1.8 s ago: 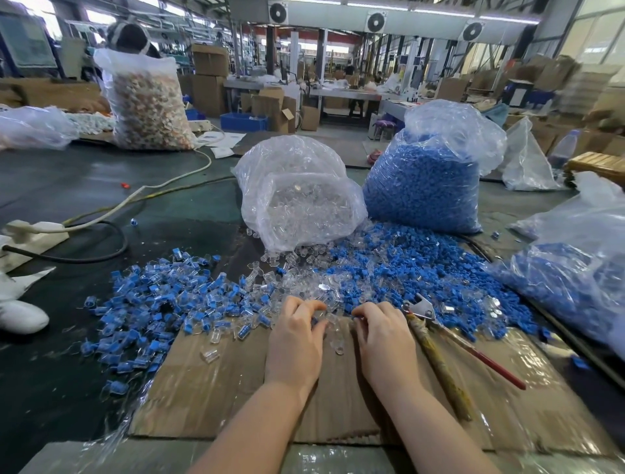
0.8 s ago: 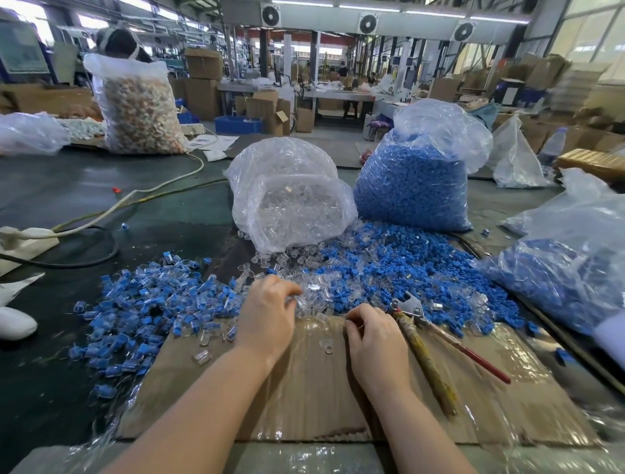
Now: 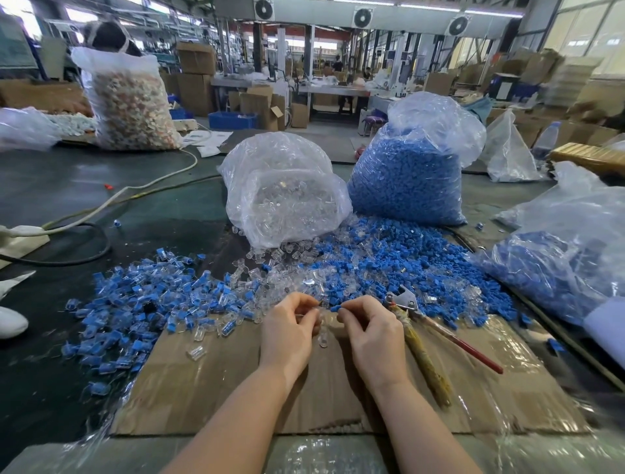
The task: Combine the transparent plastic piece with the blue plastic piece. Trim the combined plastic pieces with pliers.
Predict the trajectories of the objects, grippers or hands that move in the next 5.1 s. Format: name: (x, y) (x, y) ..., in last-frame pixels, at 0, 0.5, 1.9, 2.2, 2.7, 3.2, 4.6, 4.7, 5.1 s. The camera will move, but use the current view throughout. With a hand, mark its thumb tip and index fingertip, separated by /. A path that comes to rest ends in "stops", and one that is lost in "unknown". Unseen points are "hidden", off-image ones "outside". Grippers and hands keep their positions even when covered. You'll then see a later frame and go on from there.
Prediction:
pliers with red and yellow handles: (421, 332) (421, 332) (421, 332) (421, 332) (421, 332) (411, 327) (340, 327) (342, 326) (354, 323)
transparent plastic piece: (319, 315) (319, 317) (319, 319) (320, 318) (318, 317) (316, 311) (302, 286) (303, 286) (290, 285)
blue plastic piece: (338, 309) (327, 314) (326, 317) (326, 317) (323, 317) (320, 310) (306, 285) (307, 285) (293, 283)
left hand: (315, 309)/(322, 304) (318, 315)/(322, 308) (319, 314)/(324, 309) (320, 315)/(325, 310) (318, 315)/(321, 309) (314, 311)/(317, 304) (298, 285)/(297, 280) (299, 286)/(298, 281) (286, 283)/(288, 279)
right hand: (340, 310)/(339, 310) (329, 315)/(334, 322) (325, 320)/(320, 309) (324, 321)/(320, 309) (355, 315)/(370, 287) (404, 327)/(431, 317) (354, 345)/(338, 338) (353, 341)/(342, 337) (352, 356)/(334, 320)

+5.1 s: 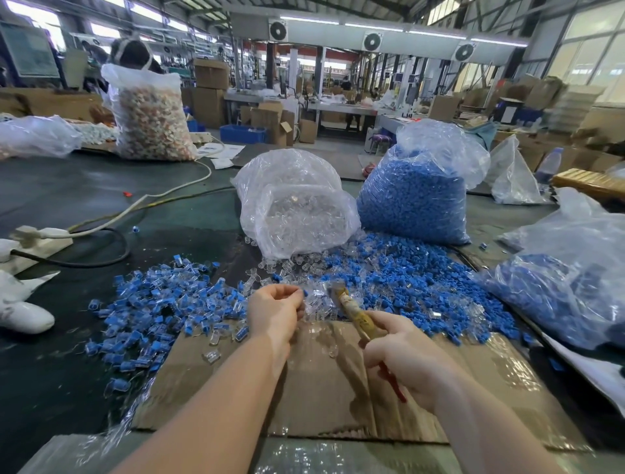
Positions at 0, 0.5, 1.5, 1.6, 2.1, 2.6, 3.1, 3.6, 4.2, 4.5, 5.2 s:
pliers with red and yellow handles: (367, 330) (427, 349) (431, 346) (431, 346) (431, 346) (431, 346) (431, 346) (431, 346) (431, 346) (431, 346) (420, 339)
transparent plastic piece: (331, 351) (331, 351) (328, 338) (327, 337) (329, 333) (331, 329) (334, 331) stops
blue plastic piece: hidden hidden hidden hidden (355, 330) (346, 332) (343, 332) stops
left hand: (298, 293)/(300, 289) (250, 292)/(252, 280) (344, 333)/(344, 328) (343, 329)/(342, 322) (338, 327)/(341, 314) (334, 330)/(339, 318) (335, 329)/(338, 329) stops
right hand: (361, 364)/(344, 330) (406, 352)/(435, 323) (395, 308)/(381, 305) (385, 303)/(375, 302) (362, 330)/(354, 319) (350, 331)/(352, 334) (347, 332)/(351, 340) (339, 340)/(345, 333) (339, 341)/(335, 325) (338, 342)/(335, 325) (399, 331)/(440, 314)

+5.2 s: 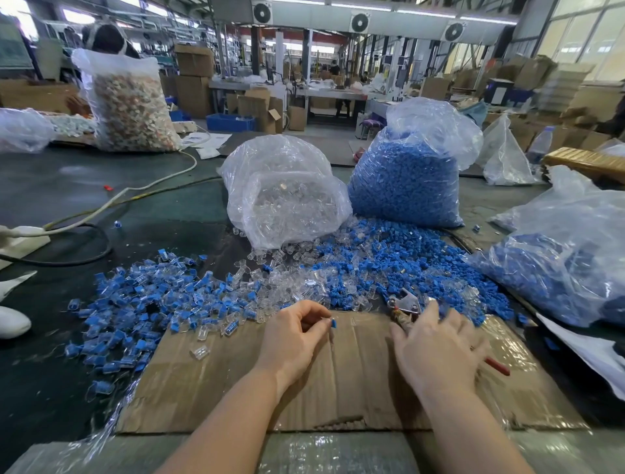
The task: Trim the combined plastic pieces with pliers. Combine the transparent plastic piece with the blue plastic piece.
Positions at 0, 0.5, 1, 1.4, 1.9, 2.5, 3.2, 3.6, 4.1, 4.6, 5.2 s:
pliers with red and yellow handles: (415, 324) (418, 319) (350, 323) (344, 323) (355, 326) (391, 329) (408, 342) stops
transparent plastic piece: (328, 323) (323, 311) (309, 289) (304, 288) (310, 287) hidden hidden hidden hidden hidden hidden
blue plastic piece: (333, 323) (328, 311) (313, 288) (307, 285) (314, 286) hidden hidden hidden hidden hidden hidden
transparent plastic piece: hidden hidden hidden hidden hidden hidden hidden (312, 306) (311, 313) (318, 318) (323, 320)
left hand: (329, 319)/(335, 316) (323, 310)/(326, 305) (307, 290)/(308, 286) (301, 288)/(302, 284) (306, 289)/(308, 284) (246, 268)/(250, 263) (303, 296)/(304, 289) (315, 305)/(313, 288) (313, 310)/(314, 295) (318, 315)/(322, 311) (323, 319)/(329, 316)
right hand: (393, 318)/(435, 298) (408, 315)/(425, 322) (335, 314)/(348, 333) (353, 349)/(343, 335) (355, 339)/(350, 338) (373, 336)/(388, 318) (416, 307)/(418, 297) (425, 300)/(417, 300) (341, 310)/(338, 311) (343, 318)/(339, 321) (337, 319)/(334, 318)

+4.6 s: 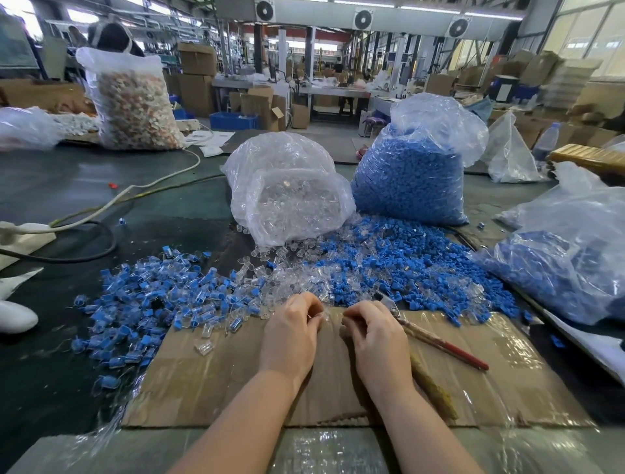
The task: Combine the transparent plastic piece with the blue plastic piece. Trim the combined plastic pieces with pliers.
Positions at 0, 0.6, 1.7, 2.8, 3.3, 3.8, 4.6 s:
pliers with red and yellow handles: (415, 337) (415, 337) (415, 337) (399, 331) (374, 313) (367, 317) (368, 316)
transparent plastic piece: (321, 315) (327, 316) (328, 317) (324, 315) (323, 295) (320, 287) (320, 286)
blue plastic piece: hidden (334, 317) (334, 316) (329, 314) (327, 293) (324, 284) (324, 284)
left hand: (322, 312)/(325, 307) (327, 316)/(333, 313) (328, 317)/(334, 312) (324, 315)/(326, 310) (322, 296)/(321, 289) (318, 287)/(311, 277) (317, 286)/(311, 277)
right hand: (346, 315)/(342, 317) (341, 315)/(338, 315) (333, 321)/(328, 310) (385, 334)/(419, 309) (354, 290)/(374, 325) (363, 338)/(356, 326) (366, 335)/(354, 319)

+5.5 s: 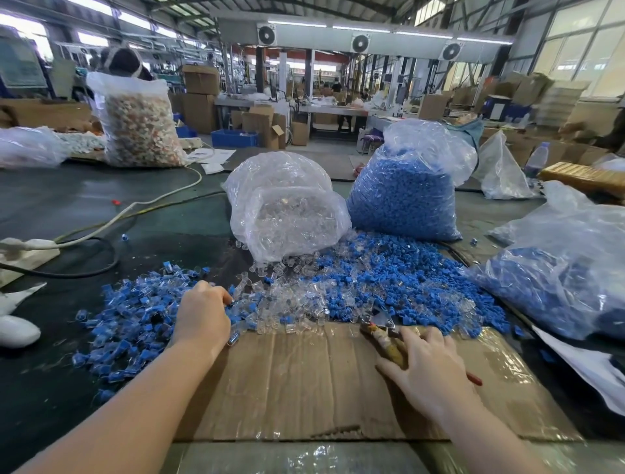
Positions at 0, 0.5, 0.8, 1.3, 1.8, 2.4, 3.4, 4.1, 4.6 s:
transparent plastic piece: hidden hidden (310, 324) (316, 327) (321, 328) (327, 329) (330, 333) (330, 333) (324, 326)
blue plastic piece: hidden hidden hidden hidden (346, 334) (336, 329) (334, 333) (336, 333) (328, 325)
left hand: (210, 306)/(227, 295) (306, 314)/(308, 308) (317, 321)/(312, 305) (328, 326)/(322, 311) (321, 321)/(326, 321) (326, 328)/(334, 323) (327, 329)/(336, 322) (331, 330)/(337, 325) (325, 323)/(330, 317)
right hand: (372, 350)/(397, 322) (437, 323)/(435, 322) (414, 304)/(406, 296) (344, 332)/(338, 328) (353, 332)/(346, 322) (340, 328)/(344, 335) (328, 338)/(327, 322) (333, 339)/(330, 327) (381, 351)/(420, 324)

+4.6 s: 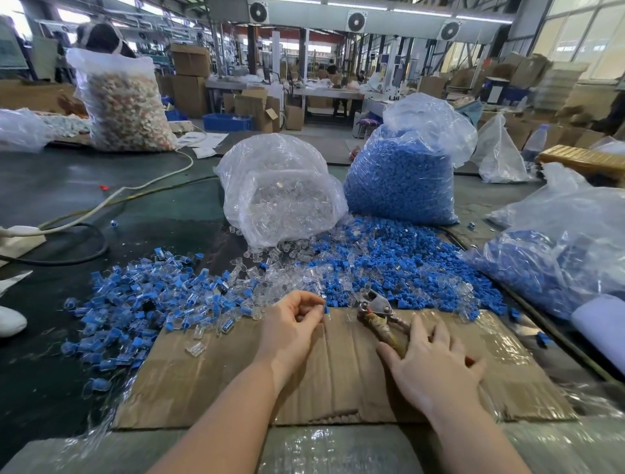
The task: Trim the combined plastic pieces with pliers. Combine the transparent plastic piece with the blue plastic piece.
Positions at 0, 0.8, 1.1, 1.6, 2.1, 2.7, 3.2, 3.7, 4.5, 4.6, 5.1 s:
pliers with red and yellow handles: (394, 331) (355, 325) (357, 327) (362, 326) (390, 330) stops
transparent plastic piece: (321, 311) (309, 291) (310, 290) (316, 288) hidden hidden hidden hidden hidden hidden hidden
blue plastic piece: (325, 310) (313, 289) (314, 288) (320, 287) hidden hidden hidden hidden hidden hidden hidden
left hand: (321, 308)/(326, 302) (309, 291)/(311, 286) (307, 287)/(309, 283) (312, 285)/(313, 281) (242, 273)/(247, 271) (272, 286)/(274, 278) (340, 315)/(348, 291) (342, 321)/(337, 308) (327, 316)/(332, 311) (326, 317)/(331, 312) (329, 322)/(336, 318)
right hand: (379, 335)/(418, 308) (342, 307)/(347, 332) (351, 351)/(344, 337) (362, 337)/(354, 341) (367, 335)/(384, 313) (409, 306)/(414, 294) (403, 298)/(390, 294) (381, 281)/(374, 280) (340, 317)/(339, 320) (338, 317)/(339, 321) (332, 319)/(336, 323)

